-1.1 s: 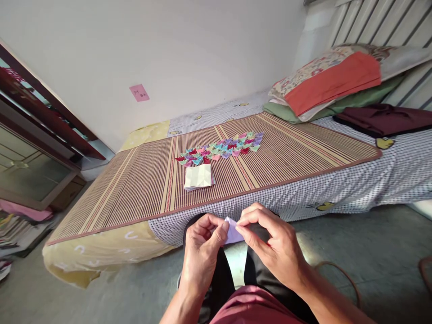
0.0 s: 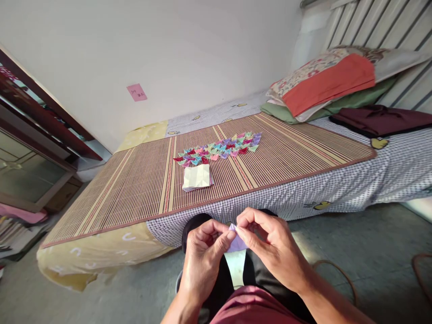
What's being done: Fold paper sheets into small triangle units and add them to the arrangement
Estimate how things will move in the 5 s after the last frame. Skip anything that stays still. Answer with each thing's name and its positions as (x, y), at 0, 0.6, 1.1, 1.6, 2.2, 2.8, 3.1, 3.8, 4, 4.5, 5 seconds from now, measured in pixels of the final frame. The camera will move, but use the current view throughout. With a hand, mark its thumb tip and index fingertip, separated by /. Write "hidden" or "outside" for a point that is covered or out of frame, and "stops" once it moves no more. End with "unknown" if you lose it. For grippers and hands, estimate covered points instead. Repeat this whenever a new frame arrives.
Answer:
lavender folded paper: (235, 239) (233, 231) (231, 230) (236, 228) (240, 241) (243, 232) (242, 231) (242, 224) stops
left hand: (237, 229)/(233, 240) (228, 221)/(225, 230) (225, 222)/(222, 230) (230, 223)/(229, 232) (233, 224)/(231, 239) (232, 220)/(230, 235) (233, 221)/(231, 236) (232, 223)/(231, 232) (230, 224)/(230, 232) (231, 224)/(233, 235) (233, 221)/(231, 230)
right hand: (237, 226)/(243, 238) (232, 234)/(239, 233) (239, 222)/(243, 239) (243, 219)/(241, 229) (243, 217)/(252, 237) (247, 214)/(250, 231) (244, 218)/(255, 239) (250, 214)/(252, 223) (246, 215)/(249, 219) (244, 217)/(252, 224) (243, 215)/(252, 215)

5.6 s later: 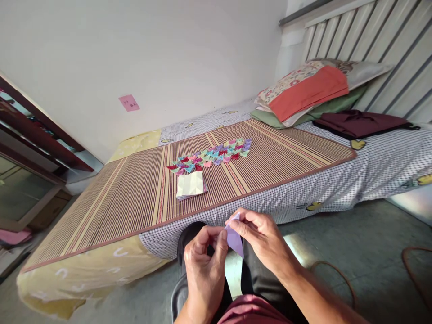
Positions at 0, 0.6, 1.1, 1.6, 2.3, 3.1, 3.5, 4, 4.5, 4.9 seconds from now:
lavender folded paper: (234, 238) (234, 231) (233, 236) (227, 233) (224, 235) (228, 241) (231, 247) (216, 242) (213, 248) (219, 248)
left hand: (226, 230)/(230, 239) (227, 228)/(227, 238) (226, 226)/(228, 243) (220, 223)/(219, 239) (216, 231)/(216, 240) (220, 237)/(220, 247) (223, 236)/(221, 251) (212, 237)/(210, 239) (205, 243)/(205, 250) (211, 244)/(212, 249)
right hand: (226, 220)/(229, 232) (230, 223)/(235, 224) (229, 223)/(235, 231) (254, 202)/(252, 214) (224, 250)/(237, 265) (230, 235)/(244, 254) (235, 220)/(246, 241) (221, 241)/(224, 245) (216, 246)/(221, 252) (224, 245)/(226, 252)

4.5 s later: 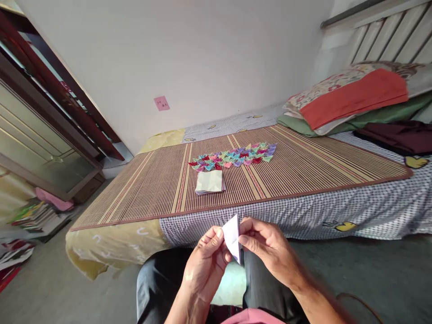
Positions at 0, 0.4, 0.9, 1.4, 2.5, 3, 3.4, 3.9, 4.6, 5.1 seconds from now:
lavender folded paper: (232, 238) (237, 239) (244, 251) (240, 252) (218, 240) (220, 239) (214, 236) (217, 237) (223, 240) (221, 245)
left hand: (225, 231)/(223, 239) (231, 232)/(229, 240) (235, 236)/(239, 250) (234, 238)/(243, 260) (217, 232)/(216, 228) (221, 235)/(220, 239) (218, 234)/(216, 233) (226, 238)/(225, 241) (217, 240)/(210, 242) (215, 238)/(212, 244)
right hand: (236, 236)/(239, 244) (243, 237)/(244, 245) (245, 242)/(232, 243) (243, 242)/(233, 246) (237, 237)/(235, 242) (226, 243)/(235, 252) (223, 244)/(228, 253) (229, 240)/(234, 255) (227, 235)/(232, 248) (227, 240)/(233, 254)

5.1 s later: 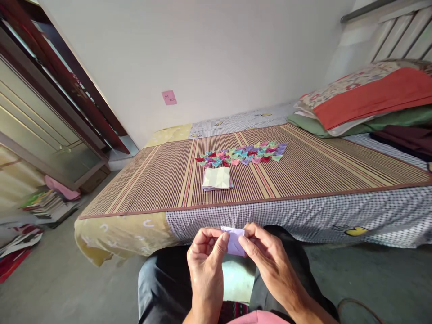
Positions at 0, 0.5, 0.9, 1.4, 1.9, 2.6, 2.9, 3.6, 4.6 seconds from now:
lavender folded paper: (234, 240) (236, 239) (237, 240) (237, 244) (235, 250) (241, 242) (242, 243) (242, 244) (243, 247)
left hand: (227, 233)/(223, 239) (229, 234)/(223, 242) (229, 234)/(227, 241) (230, 234)/(227, 241) (233, 237)/(229, 245) (250, 249)/(242, 257) (250, 247)/(246, 255) (251, 244)/(256, 257) (250, 244)/(256, 256)
right hand: (239, 236)/(245, 250) (242, 235)/(249, 251) (243, 238)/(250, 254) (239, 246)/(246, 258) (237, 237)/(236, 244) (241, 226)/(245, 240) (243, 225)/(246, 239) (242, 228)/(246, 242) (240, 232)/(242, 242)

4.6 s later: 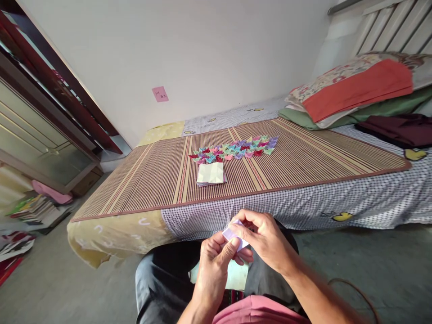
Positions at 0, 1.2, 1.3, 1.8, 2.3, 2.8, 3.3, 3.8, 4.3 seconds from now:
lavender folded paper: (234, 237) (225, 231) (226, 232) (226, 234) (226, 235) (228, 233) (228, 230) (229, 230) (231, 239)
left hand: (240, 233)/(247, 244) (218, 228)/(218, 229) (219, 228)/(218, 229) (221, 242)/(220, 232) (222, 240)/(221, 234) (220, 236)/(222, 227) (227, 235)/(228, 230) (227, 231)/(229, 234) (234, 239)/(231, 246)
right hand: (230, 223)/(233, 232) (237, 235)/(229, 232) (236, 238)/(229, 233) (237, 238)/(228, 233) (229, 235)/(224, 240) (236, 237)/(224, 238) (230, 228)/(232, 239) (231, 227)/(232, 235) (231, 228)/(237, 239)

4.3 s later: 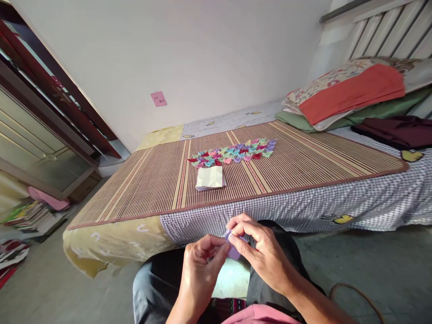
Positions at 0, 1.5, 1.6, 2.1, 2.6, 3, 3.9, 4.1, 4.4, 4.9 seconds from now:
lavender folded paper: (232, 246) (233, 241) (232, 240) (232, 242) (233, 243) (236, 251) (227, 252) (226, 252) (229, 254) (231, 257)
left hand: (234, 246)/(232, 253) (232, 236)/(233, 247) (231, 236)/(232, 248) (229, 236)/(232, 247) (239, 241)/(233, 251) (236, 240)/(231, 257) (225, 236)/(224, 252) (220, 234)/(220, 249) (221, 237)/(220, 251) (231, 244)/(224, 253)
right hand: (232, 235)/(238, 246) (236, 229)/(242, 241) (236, 229)/(242, 241) (234, 231)/(241, 239) (233, 231)/(239, 241) (230, 233)/(235, 246) (227, 246)/(242, 258) (228, 244)/(243, 258) (229, 239)/(253, 257) (226, 242)/(249, 260)

